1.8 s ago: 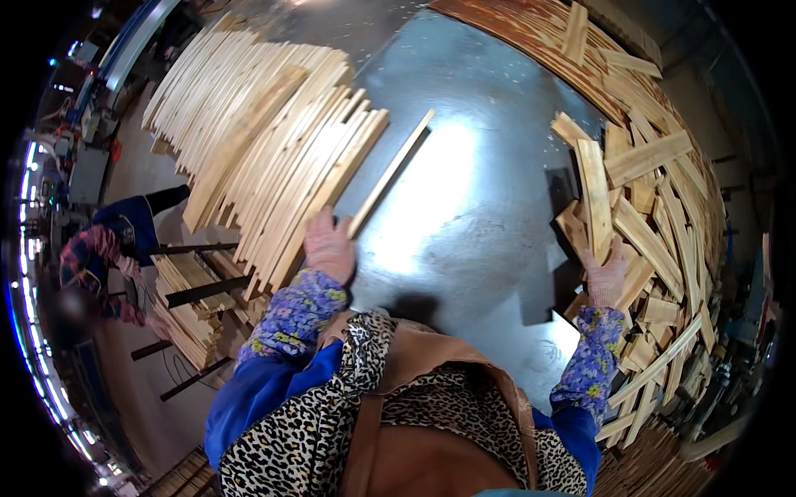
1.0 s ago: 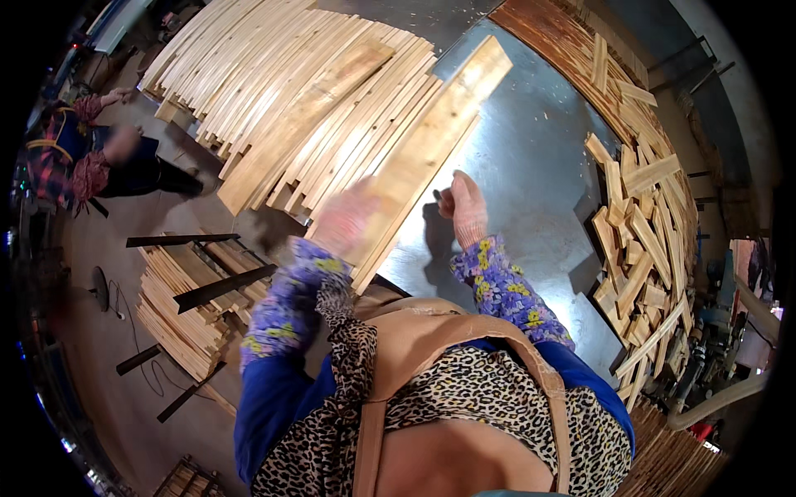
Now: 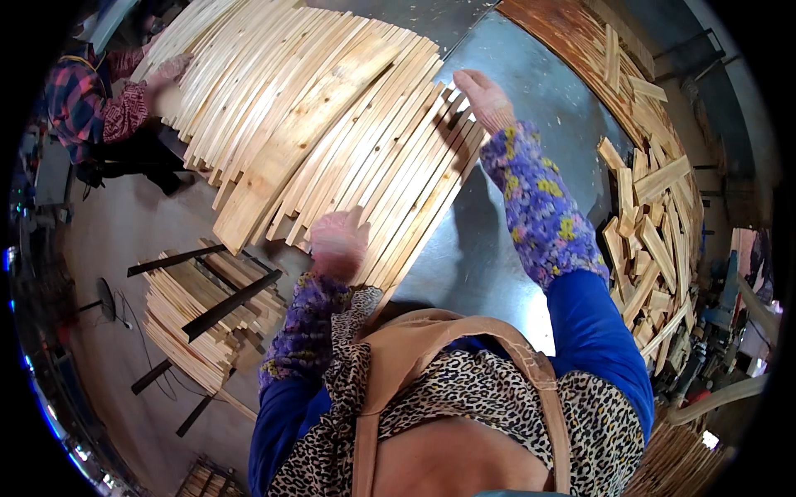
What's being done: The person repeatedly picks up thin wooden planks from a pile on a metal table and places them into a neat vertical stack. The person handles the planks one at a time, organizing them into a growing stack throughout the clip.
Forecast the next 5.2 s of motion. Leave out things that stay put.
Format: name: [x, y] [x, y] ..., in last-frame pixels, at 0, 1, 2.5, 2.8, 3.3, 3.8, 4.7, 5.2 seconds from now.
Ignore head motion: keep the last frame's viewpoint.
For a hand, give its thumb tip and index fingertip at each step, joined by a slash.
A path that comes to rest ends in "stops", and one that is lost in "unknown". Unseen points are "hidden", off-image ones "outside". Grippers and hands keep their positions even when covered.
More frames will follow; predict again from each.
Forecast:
thin wooden plank: hidden hidden [451, 178] [425, 216] [425, 216] [425, 216] hidden hidden
thin wooden plank: hidden hidden [635, 285] [595, 284] [535, 252] [459, 238] hidden hidden
thin wooden plank: hidden hidden [684, 294] [684, 294] [627, 270] [608, 254] hidden hidden
bundle of wooden planks: hidden hidden hidden hidden hidden hidden [450, 229] [490, 208]
left hand: [365, 229]/[357, 211] [281, 164]/[258, 143] [514, 243]/[504, 207] [600, 276]/[587, 259] [531, 272]/[512, 257] [451, 241]/[442, 226] [420, 260]/[395, 250] [488, 199]/[466, 162]
right hand: [455, 76]/[458, 75] [412, 202]/[443, 191] [636, 293]/[640, 296] [588, 302]/[571, 301] [624, 278]/[635, 252] [614, 272]/[616, 264] [476, 232]/[479, 219] [505, 219]/[507, 198]

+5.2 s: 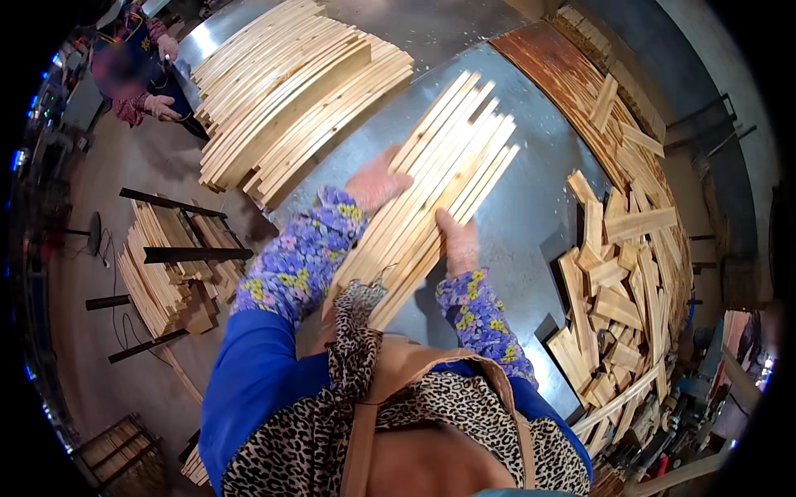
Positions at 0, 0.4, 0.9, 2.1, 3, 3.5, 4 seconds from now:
bundle of wooden planks: [423, 199] [539, 96] [382, 230] [365, 158] [357, 167] [369, 171] [374, 161]
left hand: [414, 181]/[407, 152] [460, 105]/[437, 23] [344, 230]/[356, 210] [325, 217]/[313, 178] [269, 149]/[253, 108] [274, 149]/[263, 106] [344, 193]/[333, 155]
right hand: [437, 212]/[449, 199] [525, 150]/[553, 136] [407, 271]/[425, 247] [420, 103]/[433, 100] [352, 194]/[396, 200] [357, 197]/[388, 203] [505, 256]/[514, 251]

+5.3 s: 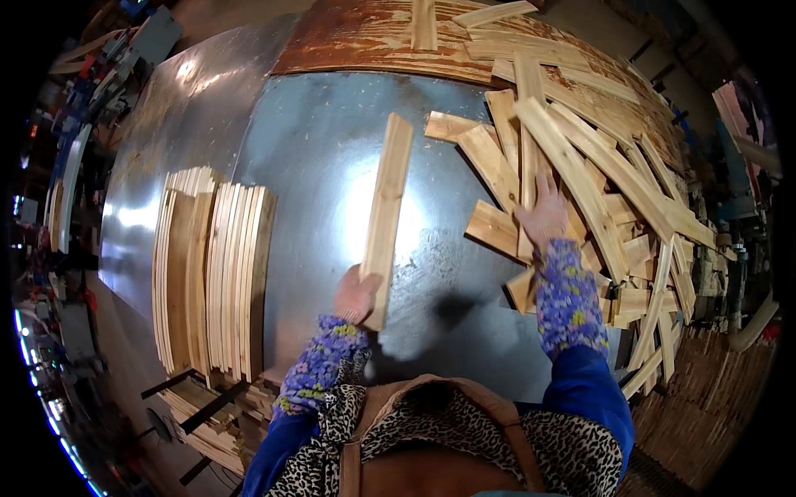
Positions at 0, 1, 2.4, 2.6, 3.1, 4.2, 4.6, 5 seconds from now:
thin wooden plank: [387, 221] [278, 285] hidden hidden hidden hidden hidden hidden
thin wooden plank: hidden hidden [563, 185] [490, 227] [370, 290] [279, 268] hidden hidden
thin wooden plank: hidden hidden [525, 139] [525, 139] [525, 139] [525, 139] [459, 195] [403, 220]
thin wooden plank: hidden hidden hidden hidden hidden [502, 214] [502, 214] [481, 207]
left hand: [378, 277]/[369, 269] [190, 332]/[173, 307] [512, 294]/[499, 282] [472, 282]/[478, 283] [332, 355]/[374, 354] [293, 363]/[273, 341] [401, 287]/[384, 245] [383, 305]/[363, 268]
right hand: [523, 208]/[543, 172] [276, 353]/[284, 322] [566, 235]/[585, 212] [480, 289]/[498, 260] [517, 253]/[526, 216] [400, 205]/[397, 220] [425, 239]/[429, 234] [497, 264]/[524, 234]

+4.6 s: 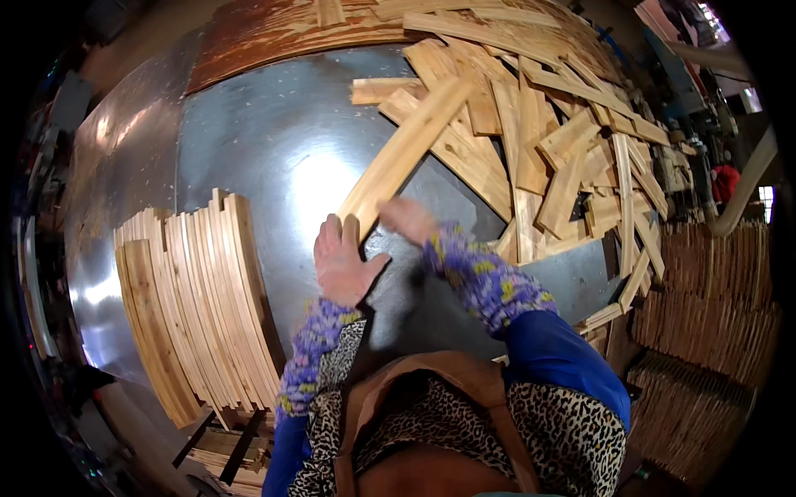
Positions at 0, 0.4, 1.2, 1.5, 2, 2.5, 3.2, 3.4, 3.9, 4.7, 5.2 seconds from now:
thin wooden plank: [404, 155] [356, 196] [314, 249] [320, 235] [250, 279] hidden hidden hidden hidden hidden hidden
thin wooden plank: [450, 149] [432, 156] [319, 264] [338, 265] [264, 308] hidden hidden hidden hidden hidden hidden
thin wooden plank: [458, 106] [458, 106] [424, 108] [364, 248] [279, 286] hidden hidden hidden hidden hidden hidden
thin wooden plank: hidden [494, 354] [494, 354] [494, 354] [473, 331] [271, 351] hidden hidden hidden hidden hidden
thin wooden plank: hidden hidden hidden hidden [559, 148] [559, 148] [416, 186] [379, 210] [383, 220] [386, 221] [400, 249]
thin wooden plank: hidden hidden hidden hidden hidden [440, 87] [440, 87] [440, 87] [423, 153] [394, 217] [374, 246]
thin wooden plank: hidden hidden hidden hidden hidden hidden hidden hidden [488, 94] [480, 147] [368, 250]
left hand: [375, 259]/[345, 223] [364, 284]/[332, 254] [329, 291]/[336, 284] [314, 285]/[348, 279] [303, 355]/[272, 345] [307, 351]/[267, 340] [368, 290]/[336, 259] [364, 281]/[343, 253] [365, 242]/[393, 246] [368, 238]/[406, 245] [364, 286]/[360, 279]
right hand: [384, 205]/[386, 199] [464, 209]/[481, 173] [462, 168]/[479, 144] [380, 292]/[373, 274] [467, 315]/[453, 282] [271, 280]/[295, 260] [396, 224]/[395, 211] [455, 169]/[460, 148] [444, 214]/[447, 207] [478, 223]/[473, 211] [511, 187]/[529, 155]

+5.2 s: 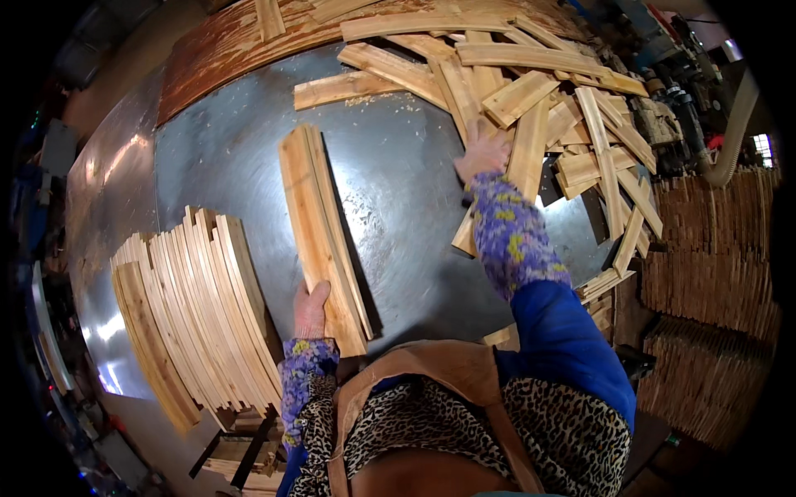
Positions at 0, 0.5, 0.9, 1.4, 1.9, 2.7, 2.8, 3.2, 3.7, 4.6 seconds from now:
thin wooden plank: [315, 242] [274, 297] hidden hidden hidden hidden hidden hidden hidden hidden
long wooden plank: [463, 106] [466, 109] [454, 310] [386, 287] [281, 286] [269, 285] stops
wide wooden plank: hidden hidden [415, 210] [415, 210] [353, 234] [313, 279] [316, 275] [308, 270] [307, 250] [301, 245]
wide wooden plank: hidden hidden hidden hidden [506, 166] [484, 170] [460, 213] [379, 242] [352, 223] [332, 205]
left hand: [322, 278]/[324, 273] [301, 366]/[266, 355] [378, 286]/[366, 273] [364, 269]/[382, 267] [292, 297]/[278, 286] [322, 315]/[320, 309] [330, 319]/[328, 314] [330, 309]/[325, 306] [326, 291]/[322, 289] [323, 293]/[321, 293]
right hand: [465, 158]/[477, 121] [507, 157]/[513, 133] [461, 302]/[444, 272] [412, 307]/[408, 270] [349, 237]/[346, 230] [492, 221]/[491, 192] [490, 264]/[475, 239] [433, 293]/[422, 289] [401, 261]/[383, 261] [352, 201]/[356, 202]

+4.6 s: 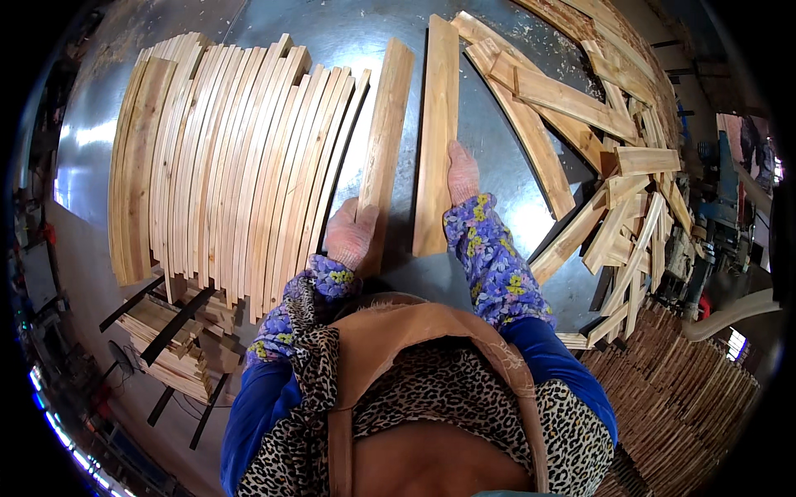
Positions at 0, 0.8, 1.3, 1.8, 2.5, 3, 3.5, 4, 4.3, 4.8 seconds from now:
wide wooden plank: [383, 149] [390, 136] [341, 18] outside outside stops
wide wooden plank: [437, 134] [453, 140] [432, 135] [434, 132] [389, 133] [351, 171] hidden hidden hidden hidden
knotty wooden plank: hidden [639, 39] [639, 39] [639, 39] [557, 87] [486, 209] [406, 165] hidden hidden hidden
knotty wooden plank: hidden hidden hidden hidden hidden [558, 112] [548, 113] [514, 209] [468, 171] [388, 133]
thin wooden plank: hidden hidden hidden hidden [670, 182] [670, 182] [670, 182] [670, 182] [670, 182] [606, 140]
left hand: [375, 208]/[367, 205] [372, 205]/[368, 202] [327, 34]/[324, 43] outside [363, 243]/[348, 224] [325, 255]/[299, 227] [351, 239]/[337, 203] [488, 189]/[472, 160] [445, 188]/[427, 177] [414, 198]/[396, 151]
right hand: [448, 142]/[444, 143] [468, 153]/[448, 154] [441, 160]/[445, 156] [434, 166]/[442, 162] [542, 116]/[554, 83] [384, 169]/[388, 150] [571, 128]/[558, 143] [518, 186]/[513, 174] [525, 140]/[518, 141] [517, 114]/[505, 127]

